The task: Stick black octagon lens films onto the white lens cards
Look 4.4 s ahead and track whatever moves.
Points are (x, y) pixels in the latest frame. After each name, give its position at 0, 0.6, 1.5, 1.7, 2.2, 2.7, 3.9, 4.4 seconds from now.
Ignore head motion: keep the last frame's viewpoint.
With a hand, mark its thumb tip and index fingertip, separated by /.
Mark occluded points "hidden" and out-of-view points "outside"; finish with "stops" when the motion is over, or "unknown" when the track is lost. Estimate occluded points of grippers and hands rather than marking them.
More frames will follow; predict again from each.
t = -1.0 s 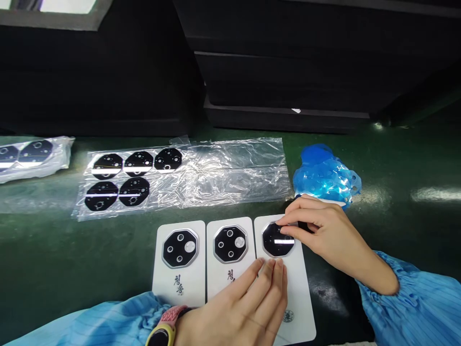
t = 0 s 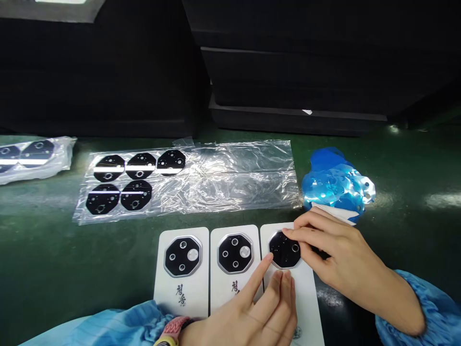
white lens card: (291, 287) (291, 287) (291, 287) (291, 287) (305, 293) (290, 338) outside outside
black octagon lens film: (285, 249) (285, 249) (289, 252) (289, 252) (317, 265) (298, 324) outside outside
left hand: (283, 315)/(290, 295) (282, 314)/(288, 296) (283, 316)/(292, 292) (285, 320)/(294, 295) outside/(291, 338) outside/(308, 323) outside outside
right hand: (302, 232)/(283, 241) (304, 234)/(284, 241) (312, 228)/(289, 225) (312, 231)/(299, 239) (338, 238)/(324, 238) (333, 312)/(326, 321) outside outside

